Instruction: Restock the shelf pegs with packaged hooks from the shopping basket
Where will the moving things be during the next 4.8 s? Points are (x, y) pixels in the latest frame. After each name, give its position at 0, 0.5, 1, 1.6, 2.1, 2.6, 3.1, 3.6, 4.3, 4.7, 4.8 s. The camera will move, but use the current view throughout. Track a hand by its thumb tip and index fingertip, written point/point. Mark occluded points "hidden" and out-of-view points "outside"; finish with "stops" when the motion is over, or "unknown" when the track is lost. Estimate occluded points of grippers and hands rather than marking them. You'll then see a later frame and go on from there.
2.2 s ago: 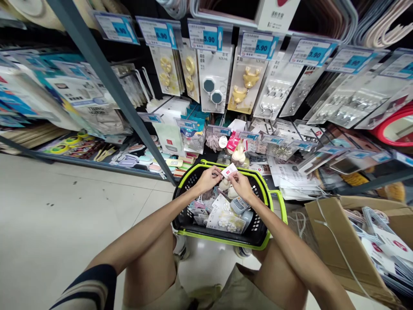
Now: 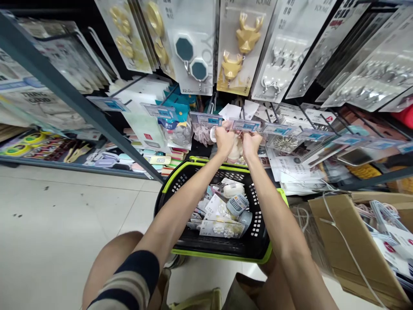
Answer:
cream bath pouf with tag: (236, 152) (233, 168) stops
white flower hook pack: (221, 227) (221, 227) (215, 230) (227, 201) (220, 183) (217, 178) (216, 178) (217, 182) (217, 191) stops
left hand: (233, 127)/(239, 125) (211, 194)/(216, 184) (194, 207)/(194, 203) (207, 194)/(206, 195) (213, 188)/(215, 187) (210, 181)/(213, 180) (210, 181)/(212, 180) (211, 185)/(210, 183) (209, 193)/(208, 196) (209, 189)/(208, 192) (209, 189)/(208, 193)
right hand: (242, 129)/(240, 129) (230, 191)/(225, 183) (221, 234)/(216, 220) (227, 200)/(228, 194) (222, 189)/(221, 181) (223, 184)/(224, 181) (223, 184)/(225, 185) (225, 186)/(225, 187) (230, 195)/(230, 198) stops

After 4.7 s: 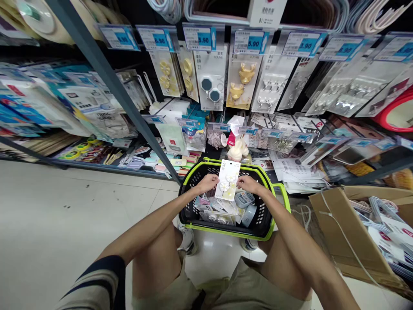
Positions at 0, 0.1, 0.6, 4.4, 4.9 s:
white flower hook pack: (227, 180) (227, 180) (227, 180) (202, 181) (206, 176)
right hand: (238, 184)/(237, 187) (237, 184)/(237, 187) (238, 185)/(237, 187) (210, 181)/(211, 182) (213, 177)/(214, 179)

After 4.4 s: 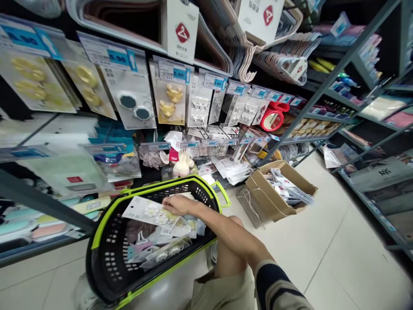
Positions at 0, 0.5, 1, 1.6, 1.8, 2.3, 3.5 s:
white flower hook pack: (151, 212) (154, 204) (108, 193) (39, 94) (24, 98) outside outside
right hand: (162, 207)/(163, 207) (164, 200)/(165, 202) (114, 195)/(117, 193) (29, 101)/(50, 105) (14, 97)/(38, 101) outside/(4, 89) outside

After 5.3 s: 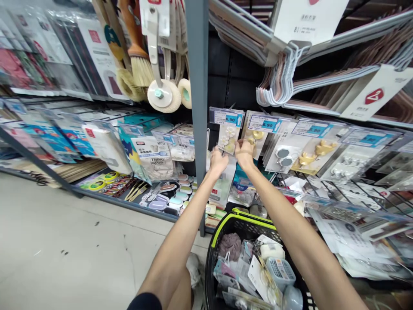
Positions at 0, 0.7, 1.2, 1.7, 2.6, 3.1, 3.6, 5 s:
yellow flower hook pack: (270, 287) (270, 287) (270, 287) (270, 287) (271, 256) (266, 234) (267, 229) (266, 228)
left hand: (228, 152)/(223, 145) (222, 121)/(225, 127) (250, 256)/(248, 260) (249, 277)/(246, 269) (250, 259)/(246, 252) (257, 219)/(253, 216) (265, 235)/(262, 232) (261, 231)/(259, 230)
right hand: (237, 143)/(235, 143) (240, 123)/(234, 131) (275, 263)/(275, 268) (275, 267)/(280, 273) (279, 261)/(276, 256) (274, 243)/(268, 241) (270, 244)/(265, 238) (267, 241)/(262, 236)

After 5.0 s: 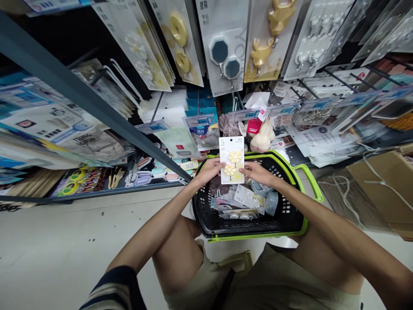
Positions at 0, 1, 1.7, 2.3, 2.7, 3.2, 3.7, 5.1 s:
yellow flower hook pack: (232, 160) (176, 97) (104, 63) (118, 66) (139, 62) (133, 54) (137, 53) (137, 53)
left hand: (229, 164)/(229, 164) (162, 108)/(164, 103) (129, 109)/(102, 89) (134, 109)/(128, 95) (155, 95)/(136, 81) (137, 80)/(128, 69) outside (224, 193)/(226, 193)
right hand: (235, 171)/(233, 168) (181, 107)/(184, 101) (118, 77)/(127, 74) (129, 75)/(137, 74) (149, 71)/(154, 74) (153, 66)/(162, 69) outside (242, 204)/(242, 202)

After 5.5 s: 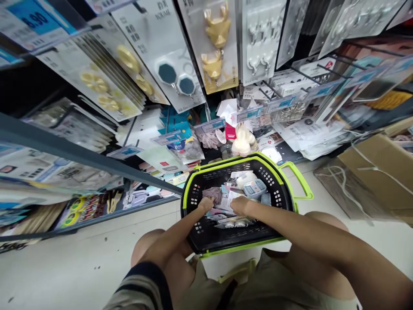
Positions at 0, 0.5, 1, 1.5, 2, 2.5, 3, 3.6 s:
mauve bath pouf with tag: (212, 195) (219, 193) (208, 175) (209, 178) (222, 183) (217, 195) (204, 190) (205, 191)
left hand: (211, 204)/(212, 206) (214, 189)/(216, 190) (199, 166)/(199, 166) (202, 169)/(204, 167) (225, 184)/(227, 172) (217, 175)/(214, 174) (201, 164)/(201, 177) (202, 164)/(207, 176)
right hand: (236, 213)/(235, 210) (229, 199)/(232, 196) (218, 177)/(220, 174) (220, 181)/(224, 184) (216, 170)/(215, 170) (214, 172)/(215, 171) (213, 178)/(215, 178) (212, 188)/(214, 186)

